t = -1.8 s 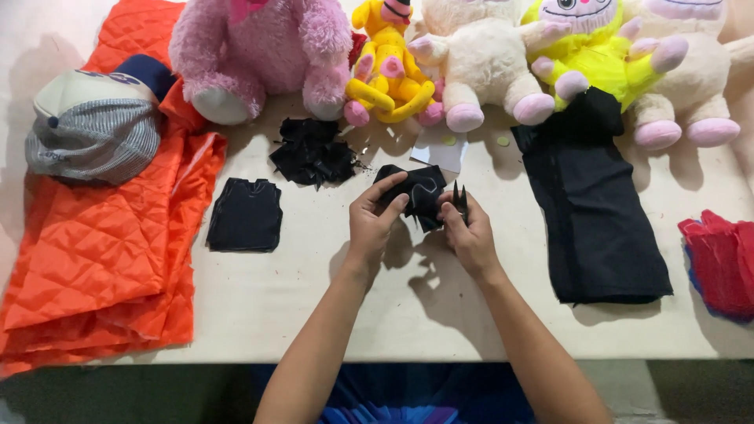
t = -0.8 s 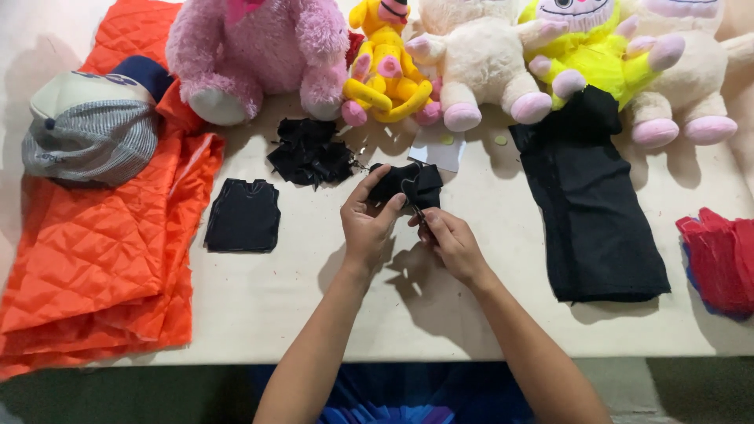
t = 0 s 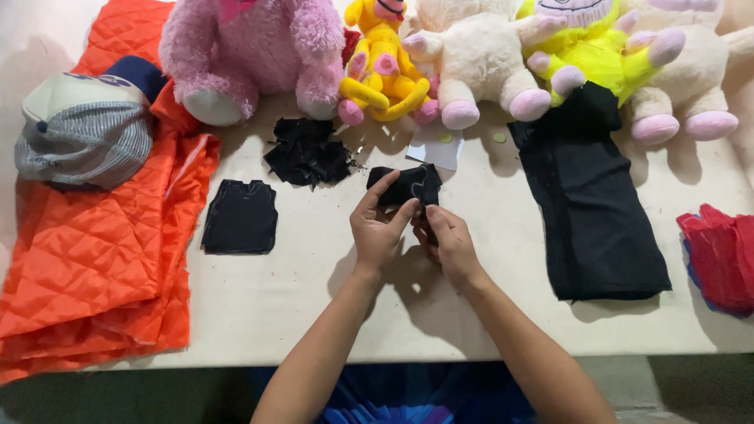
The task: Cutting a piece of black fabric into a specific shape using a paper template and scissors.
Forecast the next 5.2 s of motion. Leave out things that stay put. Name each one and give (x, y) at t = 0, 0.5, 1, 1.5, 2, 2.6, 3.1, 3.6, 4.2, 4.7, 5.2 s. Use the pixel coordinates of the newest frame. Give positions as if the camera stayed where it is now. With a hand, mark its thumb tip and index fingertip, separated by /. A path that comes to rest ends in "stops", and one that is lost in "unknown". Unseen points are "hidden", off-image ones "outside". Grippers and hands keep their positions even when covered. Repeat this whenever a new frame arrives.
left hand: (415, 204)/(395, 173) (412, 202)/(391, 170) (416, 210)/(392, 169) (422, 213)/(395, 164) (425, 214)/(399, 162) (427, 218)/(404, 162) (429, 221)/(407, 163) (429, 222)/(407, 163) (427, 220)/(402, 159) (430, 222)/(405, 158) (423, 219)/(394, 158)

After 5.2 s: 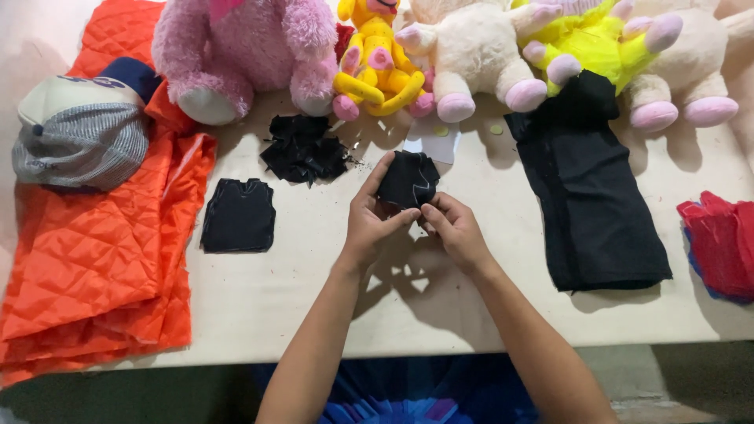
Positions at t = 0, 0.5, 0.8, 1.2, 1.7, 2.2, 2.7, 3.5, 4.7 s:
black fabric strip with chalk outline: (409, 180) (423, 204) (430, 196) (433, 204) (389, 189) (431, 221) (430, 209) (382, 194) (396, 198)
black thread snips: (424, 212) (466, 191) (476, 188) (481, 198) (483, 186) (483, 183) (497, 180) (453, 179) (442, 198)
left hand: (420, 212)/(390, 152) (424, 252)/(426, 177) (409, 208)/(405, 162) (355, 183)/(372, 151) (354, 173)/(325, 155) (425, 214)/(411, 213) (411, 211)/(421, 182) (377, 164)/(367, 140) (414, 190)/(401, 152)
right hand: (427, 207)/(418, 213) (448, 194)/(442, 200) (444, 194)/(452, 193) (467, 227)/(437, 175) (468, 214)/(452, 181) (478, 201)/(453, 164) (469, 191)/(471, 160) (445, 171)/(442, 166) (433, 203)/(424, 190)

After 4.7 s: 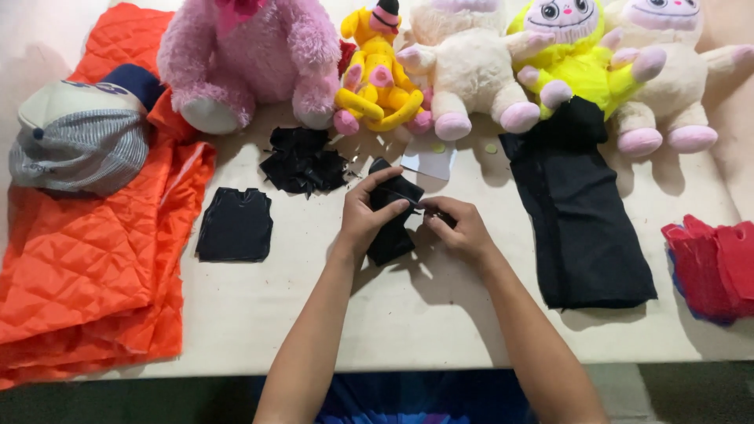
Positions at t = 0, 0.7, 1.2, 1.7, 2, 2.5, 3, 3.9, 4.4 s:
black thread snips: (437, 213) (423, 213) stops
left hand: (411, 205)/(399, 167) (410, 210)/(408, 184) (412, 211)/(415, 192) (407, 210)/(406, 182) (412, 212)/(407, 179) (412, 215)/(409, 180) (415, 213)/(405, 168) (422, 220)/(411, 170) (424, 221)/(413, 169)
right hand: (428, 218)/(420, 204) (434, 212)/(419, 210) (428, 205)/(418, 208) (430, 207)/(417, 209) (429, 207)/(418, 212) (427, 206)/(419, 216) (428, 206)/(420, 218) stops

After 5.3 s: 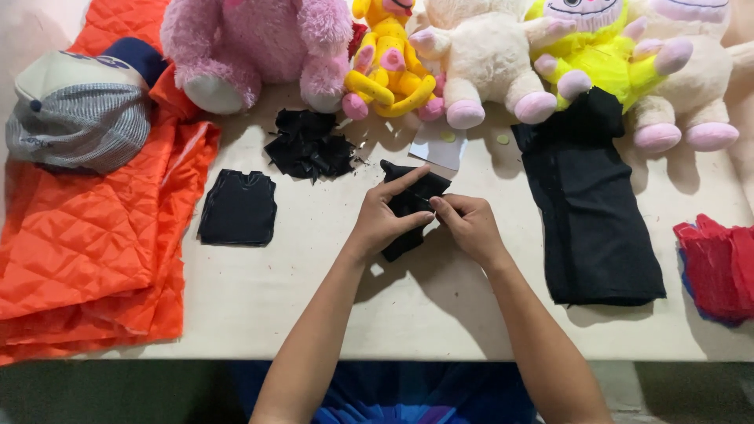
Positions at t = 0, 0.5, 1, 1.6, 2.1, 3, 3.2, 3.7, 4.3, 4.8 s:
black fabric strip with chalk outline: (410, 205) (414, 207) (409, 204) (412, 206) (412, 206) (417, 209) (417, 209) (408, 205) (418, 210) (391, 243)
black thread snips: (428, 201) (429, 202) (430, 200) (429, 202) (431, 202) (430, 201) (431, 202) (433, 203) (481, 179) (485, 176)
left hand: (439, 218)/(428, 162) (440, 227)/(433, 169) (434, 219)/(425, 159) (437, 223)/(429, 161) (437, 225)/(430, 162) (442, 231)/(436, 165) (444, 231)/(438, 166) (434, 223)/(422, 158) (440, 213)/(441, 178) (405, 231)/(435, 169)
right hand: (437, 197)/(437, 224) (436, 200)/(440, 226) (438, 196)/(435, 221) (441, 197)/(437, 220) (442, 198)/(438, 220) (440, 199)/(433, 217) (439, 200)/(433, 217) (443, 197)/(432, 212) (463, 179)/(469, 192) (474, 184)/(473, 191)

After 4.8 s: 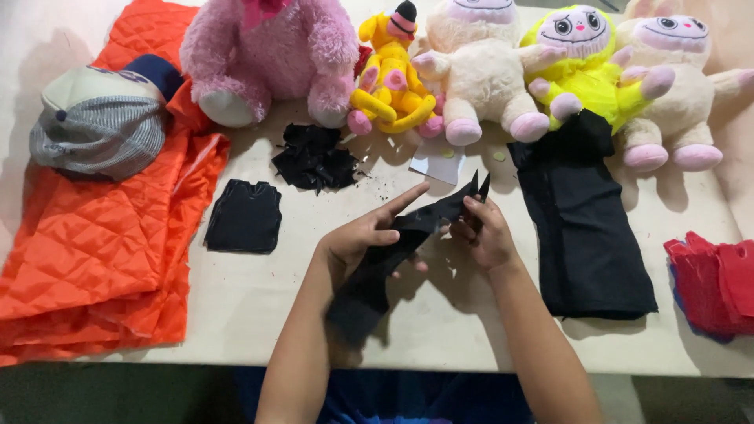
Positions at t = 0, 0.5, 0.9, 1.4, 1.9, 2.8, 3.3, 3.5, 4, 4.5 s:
black fabric strip with chalk outline: (389, 253) (392, 239) (393, 238) (395, 247) (396, 250) (396, 243) (395, 243) (395, 243) (393, 246) (396, 250)
black thread snips: (478, 191) (471, 190) (468, 188) (451, 198) (445, 202) (459, 196) (480, 186) (467, 195) (438, 214) (428, 217)
left hand: (401, 240)/(431, 183) (407, 202)/(418, 180) (411, 208)/(423, 189) (428, 230)/(429, 186) (426, 225)/(428, 186) (413, 208)/(419, 190) (407, 205)/(417, 191) (410, 204)/(413, 185) (422, 219)/(418, 185) (425, 227)/(426, 189)
right hand: (468, 199)/(468, 205) (461, 199)/(464, 204) (456, 194)/(457, 195) (423, 215)/(430, 193) (418, 216)/(428, 188) (438, 202)/(445, 210) (475, 191)/(463, 181) (464, 198)/(451, 190) (447, 208)/(437, 227) (433, 214)/(431, 232)

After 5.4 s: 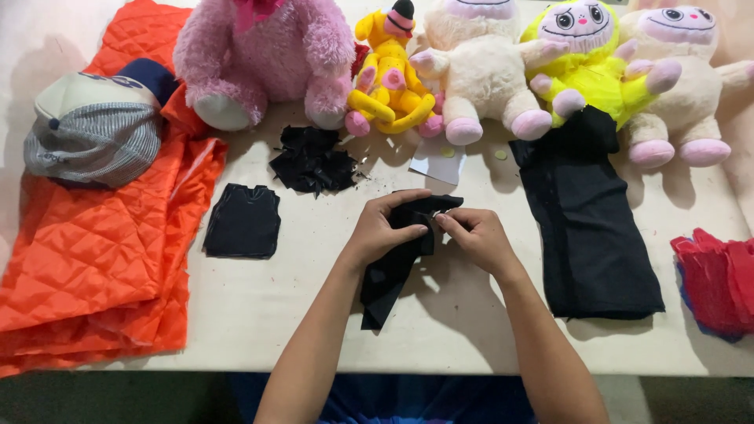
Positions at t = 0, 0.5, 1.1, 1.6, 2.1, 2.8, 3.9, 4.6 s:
black thread snips: (436, 217) (433, 217) hidden hidden hidden hidden (489, 191) (470, 194)
left hand: (428, 230)/(429, 189) (432, 234)/(434, 193) (435, 237)/(435, 194) (434, 238)/(436, 194) (436, 241)/(438, 194) (435, 240)/(434, 190) (419, 216)/(416, 180) (437, 225)/(440, 178)
right hand: (440, 213)/(435, 228) (436, 215)/(435, 230) (434, 217)/(436, 235) (434, 217)/(436, 237) (432, 217)/(435, 235) (434, 212)/(434, 233) (457, 201)/(470, 200) (444, 200)/(450, 193)

